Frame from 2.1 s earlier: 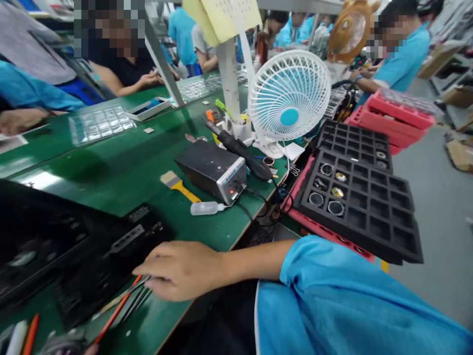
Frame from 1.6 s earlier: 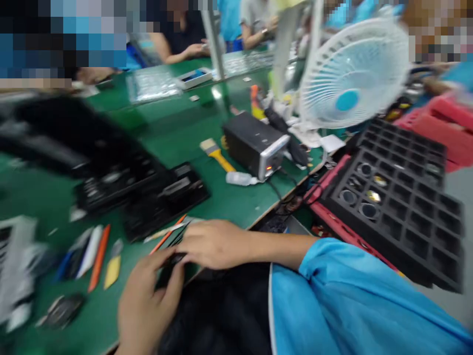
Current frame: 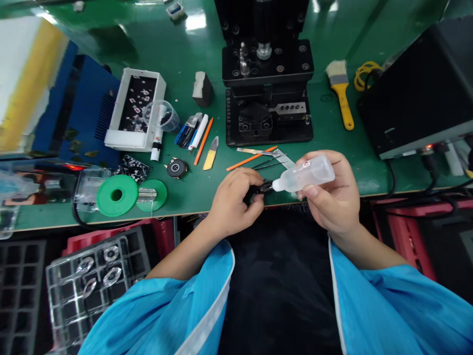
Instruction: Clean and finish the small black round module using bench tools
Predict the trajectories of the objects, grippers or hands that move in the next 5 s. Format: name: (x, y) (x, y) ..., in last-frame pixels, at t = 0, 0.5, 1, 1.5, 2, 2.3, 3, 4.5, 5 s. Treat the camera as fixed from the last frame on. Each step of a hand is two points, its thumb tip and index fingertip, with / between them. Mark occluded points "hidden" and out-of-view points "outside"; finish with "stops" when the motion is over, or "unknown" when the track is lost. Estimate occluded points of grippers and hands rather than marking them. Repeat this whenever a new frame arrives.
translucent squeeze bottle: (305, 175) (311, 173) (364, 136) (360, 137) (353, 136) stops
slim beige-handled blade tool: (253, 151) (253, 151) (253, 151) (253, 151) (253, 151) (255, 151) (294, 174) hidden hidden
right hand: (299, 190)/(310, 160) (304, 188)/(315, 160) (355, 147)/(383, 142) (347, 144)/(367, 123) (333, 150)/(335, 148) (271, 150)/(268, 155) (275, 183)/(274, 184) (245, 169)/(240, 164) unknown

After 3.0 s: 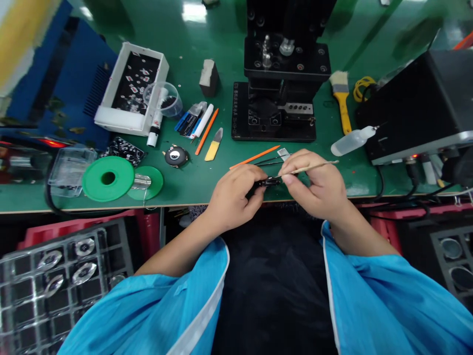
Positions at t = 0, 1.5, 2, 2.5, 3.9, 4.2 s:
slim beige-handled blade tool: (305, 169) hidden hidden hidden (290, 171) (293, 171)
orange plastic spudger: (255, 157) (255, 157) (255, 157) hidden (229, 161) (227, 146)
right hand: (283, 177)/(282, 177) (250, 163)/(244, 158) unknown

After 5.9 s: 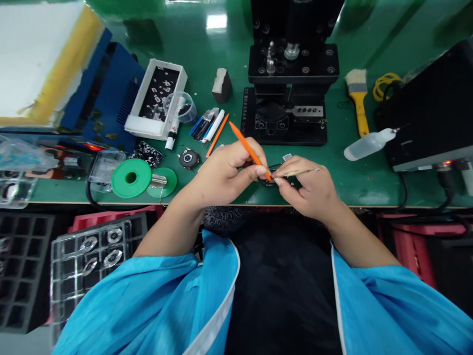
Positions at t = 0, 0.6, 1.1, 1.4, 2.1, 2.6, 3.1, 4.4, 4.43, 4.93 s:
black round module body: (268, 179) (274, 180) (270, 191) (270, 191) (274, 189) (273, 189) (274, 188) (270, 188) stops
round module cover with gold circuitry: hidden hidden (275, 176) (275, 176) (273, 177) (270, 177) (274, 173) (281, 166) (281, 163) (280, 153)
slim beige-handled blade tool: (298, 173) (294, 169) (303, 161) (303, 161) (302, 166) (297, 180) (304, 164) (366, 125) (365, 122) (319, 145)
orange plastic spudger: (249, 150) (255, 215) (223, 180) (236, 154) (243, 166) (243, 166) (243, 166) hidden hidden hidden
left hand: (273, 170)/(264, 170) (265, 198)/(273, 200) (247, 184)/(247, 180) (232, 164)/(234, 156) (273, 201)/(281, 195) (278, 203)/(280, 196) (278, 203)/(279, 195) (302, 161)/(277, 160) (301, 159)/(276, 158) (295, 153)/(277, 152)
right hand: (275, 178)/(275, 182) (278, 172)/(276, 177) (284, 169)/(280, 172) (285, 169)/(281, 171) (284, 171)/(279, 174) (279, 179)/(277, 184) (286, 168)/(282, 172) (345, 122)/(327, 138) (341, 122)/(325, 138) (304, 152)/(310, 163)

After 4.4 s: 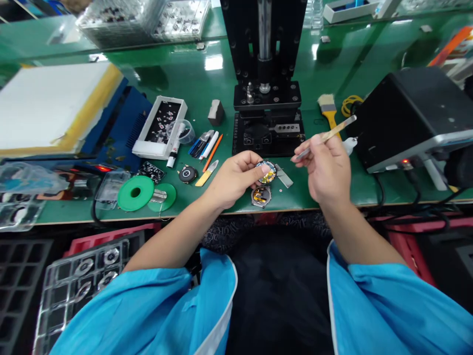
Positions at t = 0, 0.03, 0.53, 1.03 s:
round module cover with gold circuitry: (266, 174) (266, 171) (265, 163) (267, 165)
slim beige-handled blade tool: (327, 136) (326, 134) (298, 155) (296, 150)
right hand: (309, 135)/(302, 148) (306, 135)/(301, 149) (286, 162)/(293, 171) (288, 160)/(303, 168)

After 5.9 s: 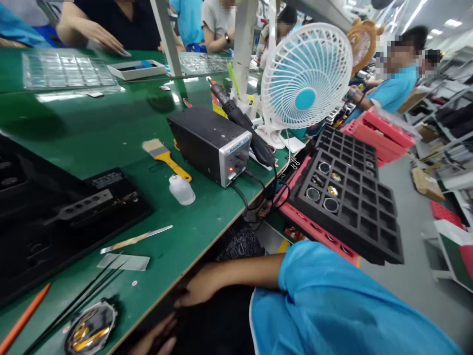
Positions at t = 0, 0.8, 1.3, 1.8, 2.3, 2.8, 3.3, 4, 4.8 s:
black round module body: (90, 329) (93, 331) (95, 333) (81, 333) (87, 328) (86, 330) (87, 331) (94, 327) (90, 330)
thin black tweezers: (74, 306) (95, 275) (100, 272) (110, 248) (143, 255) (146, 262) (154, 260) (188, 239) (188, 242)

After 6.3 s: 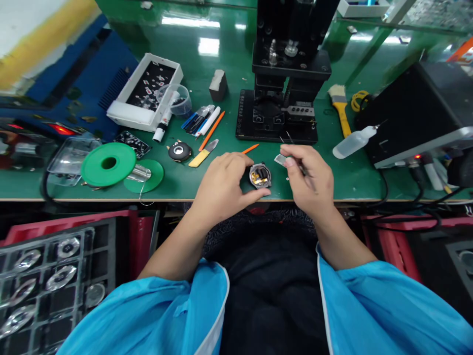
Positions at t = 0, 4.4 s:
left hand: (267, 191)/(252, 168) (251, 183)/(257, 174)
right hand: (288, 161)/(277, 148) (330, 228)/(324, 222)

